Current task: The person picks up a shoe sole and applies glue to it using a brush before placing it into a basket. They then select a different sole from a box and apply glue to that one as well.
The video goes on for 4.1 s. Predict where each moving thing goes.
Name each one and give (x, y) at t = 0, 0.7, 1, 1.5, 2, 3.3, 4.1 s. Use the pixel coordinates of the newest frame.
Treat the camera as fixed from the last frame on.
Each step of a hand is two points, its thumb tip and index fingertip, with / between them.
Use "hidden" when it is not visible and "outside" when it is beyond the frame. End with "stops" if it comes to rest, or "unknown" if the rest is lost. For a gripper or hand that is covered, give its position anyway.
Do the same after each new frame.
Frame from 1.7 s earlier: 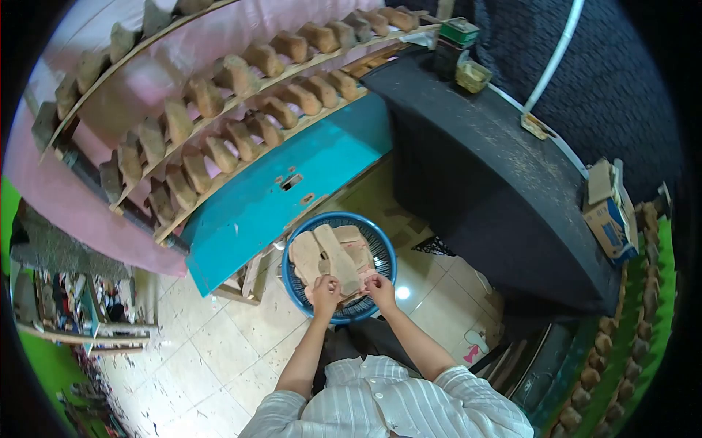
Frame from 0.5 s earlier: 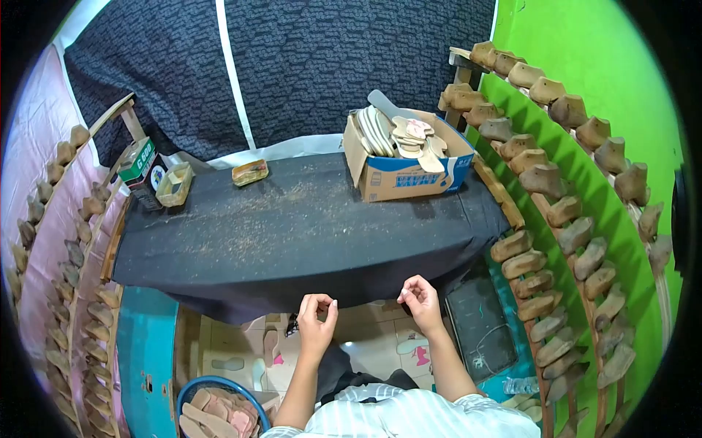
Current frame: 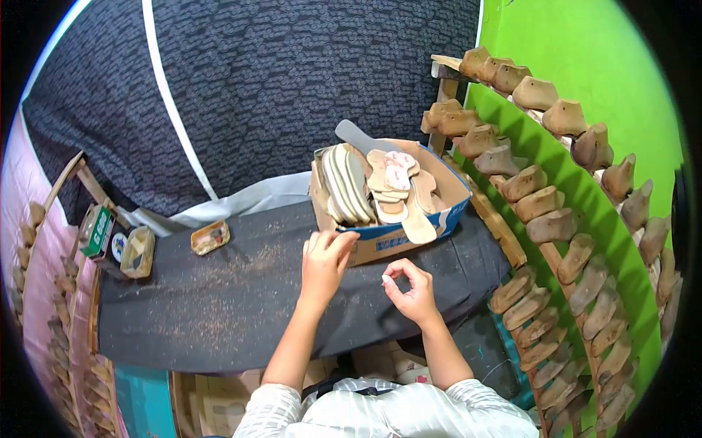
tan shoe sole with cream edge: hidden (361, 173) (360, 189) (351, 241) (243, 269) (182, 292) (181, 288)
red-handled brush: (213, 237) (213, 237) (213, 237) (213, 237) (213, 237) (209, 237) (176, 279)
left hand: (348, 247)/(351, 237) (365, 213)/(371, 202) (350, 215)/(357, 201) (335, 301)/(310, 285) (215, 293)/(212, 284) (161, 293)/(187, 280) (154, 291)/(179, 272)
right hand: (385, 278)/(388, 274) (390, 233)/(393, 226) (380, 232)/(390, 205) (338, 250)/(332, 228) (251, 273)/(246, 276) (203, 239)/(198, 232) (167, 288)/(155, 274)

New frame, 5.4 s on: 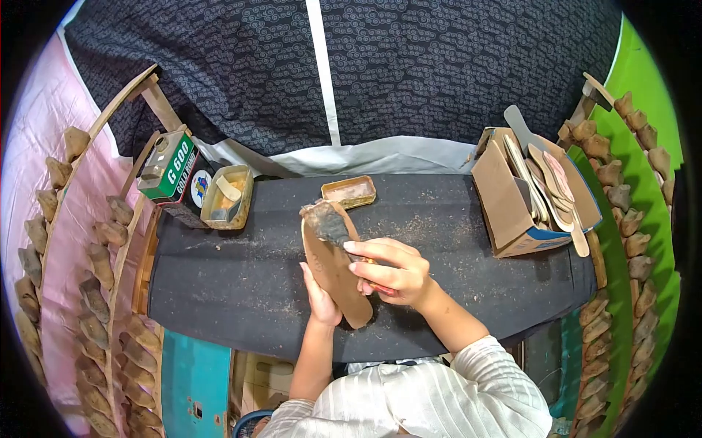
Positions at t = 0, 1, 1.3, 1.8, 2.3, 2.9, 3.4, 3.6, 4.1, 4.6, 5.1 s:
tan shoe sole with cream edge: (335, 268) (330, 260) (312, 255) (298, 256) (289, 257) (296, 255) (355, 272) (343, 267) (325, 258) (322, 254) (318, 253)
red-handled brush: (353, 251) (343, 274) (361, 306) (375, 304) (387, 299) (380, 306) (383, 233) (374, 265) (385, 284) (374, 257) (382, 279)
left hand: (292, 264)/(340, 248) (288, 259)/(333, 236) (272, 257)/(322, 237) (257, 259)/(296, 227) (245, 264)/(276, 226) (252, 263)/(298, 229) (310, 262)/(374, 259) (297, 259)/(355, 243) (284, 257)/(339, 238) (280, 257)/(330, 232) (276, 255)/(331, 234)
right hand: (355, 281)/(354, 268) (355, 305)/(349, 295) (375, 326)/(366, 317) (382, 325)/(377, 313) (393, 316)/(391, 307) (390, 322)/(387, 315) (386, 250)/(385, 239) (381, 289)/(377, 275) (400, 302)/(395, 293) (380, 276)/(379, 266) (390, 295)/(390, 285)

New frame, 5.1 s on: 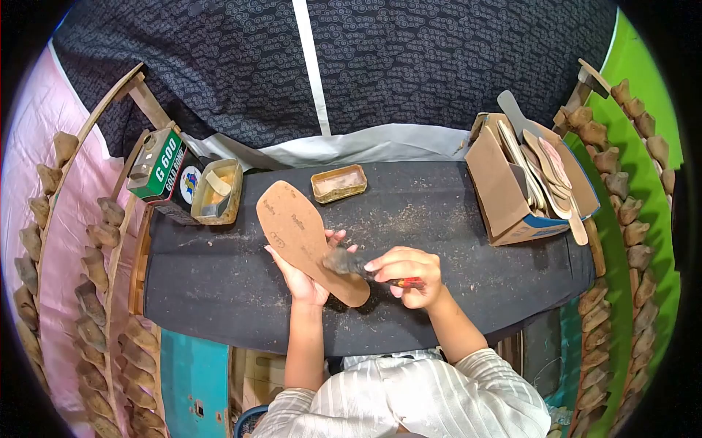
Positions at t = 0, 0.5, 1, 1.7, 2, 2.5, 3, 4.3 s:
tan shoe sole with cream edge: (306, 245) (292, 246) (281, 248) (263, 248) (264, 247) (284, 240) (340, 250) (336, 252)
red-handled brush: (372, 272) (365, 275) (371, 277) (377, 288) (368, 289) (369, 291) (365, 250) (376, 224)
left hand: (264, 249)/(319, 226) (250, 251)/(293, 220) (239, 254)/(274, 221) (221, 266)/(247, 227) (224, 265)/(248, 223) (235, 256)/(276, 218) (296, 241)/(349, 224) (295, 247)/(358, 242)
right hand: (380, 288)/(380, 278) (380, 292)/(376, 285) (390, 293)/(380, 285) (393, 295)/(385, 289) (382, 302)/(375, 295) (379, 303)/(373, 296) (371, 273)/(365, 262) (384, 246)/(380, 231)

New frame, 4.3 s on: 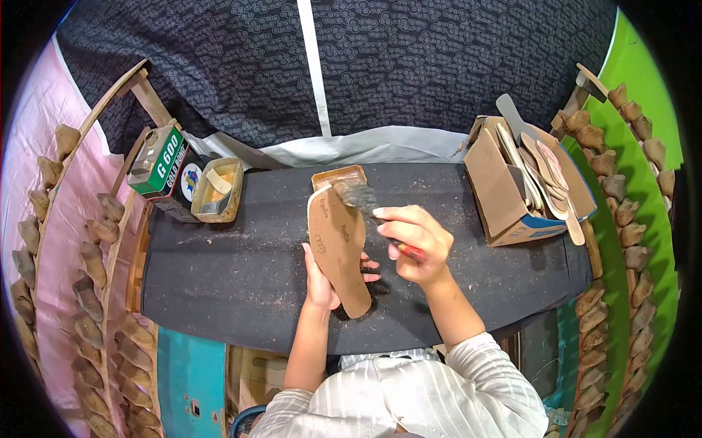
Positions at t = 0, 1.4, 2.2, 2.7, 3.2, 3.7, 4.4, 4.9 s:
tan shoe sole with cream edge: (338, 250) (287, 238) (268, 241) (264, 242) (294, 236) (343, 249) (314, 238) (302, 235)
red-handled brush: (380, 219) (363, 297) (371, 280) (373, 283) (374, 299) (376, 241) (374, 273) (371, 289)
left hand: (297, 244)/(359, 239) (245, 239)/(289, 215) (231, 247)/(267, 217) (226, 256)/(261, 218) (248, 244)/(295, 213) (304, 239)/(356, 236) (273, 237)/(322, 220) (262, 237)/(313, 215)
right hand: (386, 241)/(384, 225) (375, 312)/(367, 305) (382, 297)/(378, 289) (386, 300)/(381, 291) (388, 305)/(380, 301) (380, 265)/(379, 249) (383, 288)/(380, 280) (380, 305)/(376, 296)

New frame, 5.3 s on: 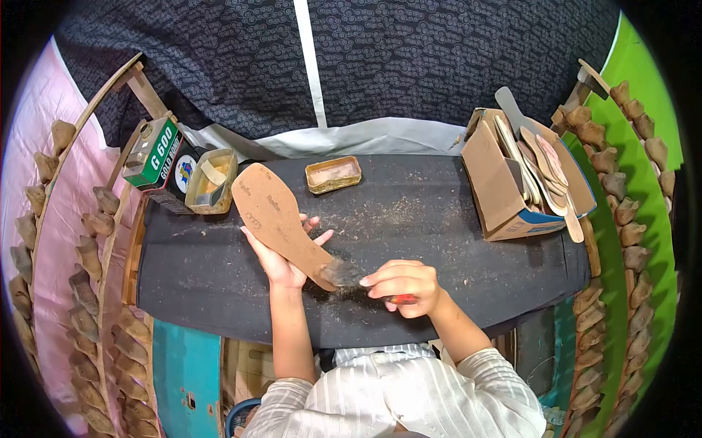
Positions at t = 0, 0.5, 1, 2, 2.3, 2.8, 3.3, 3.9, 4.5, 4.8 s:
tan shoe sole with cream edge: (281, 227) (282, 229) (315, 230) (339, 244) (342, 247) (339, 246) (310, 224) (278, 236) (284, 258) (287, 255)
red-handled brush: (367, 285) (375, 292) (373, 274) (397, 211) (390, 198) (366, 227) (345, 276) (391, 234) (340, 174) (340, 174)
left hand: (240, 231)/(288, 205) (239, 231)/(287, 204) (270, 228)/(334, 214) (300, 234)/(354, 234) (302, 237)/(355, 239) (305, 232)/(354, 233) (273, 219)/(326, 211) (239, 238)/(280, 214) (248, 254)/(289, 235) (251, 251)/(290, 233)
right hand: (379, 299)/(373, 292) (389, 298)/(379, 294) (389, 282)/(376, 276) (404, 224)/(403, 212) (394, 217)/(394, 203) (363, 257)/(364, 243) (358, 294)/(349, 285) (416, 232)/(393, 227) (339, 169)/(337, 162) (343, 177)/(340, 169)

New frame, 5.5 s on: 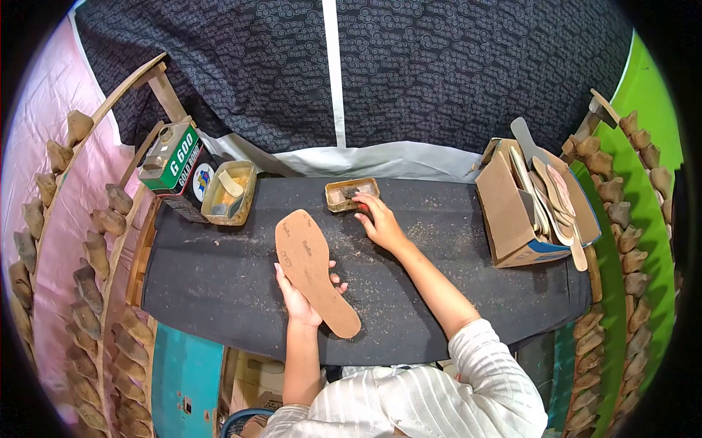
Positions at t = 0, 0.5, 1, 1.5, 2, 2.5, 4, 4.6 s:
tan shoe sole with cream edge: (313, 274) (340, 273) (346, 273) (360, 376) outside outside (262, 437) (263, 437)
left hand: (273, 266)/(318, 251) (301, 260)/(353, 257) (347, 306)/(341, 289) (370, 396)/(359, 383) outside outside outside outside
right hand: (359, 214)/(358, 199) (350, 250)/(348, 237) (356, 255)/(350, 244) (363, 365)/(351, 350) outside outside outside/(271, 430) outside/(275, 432)

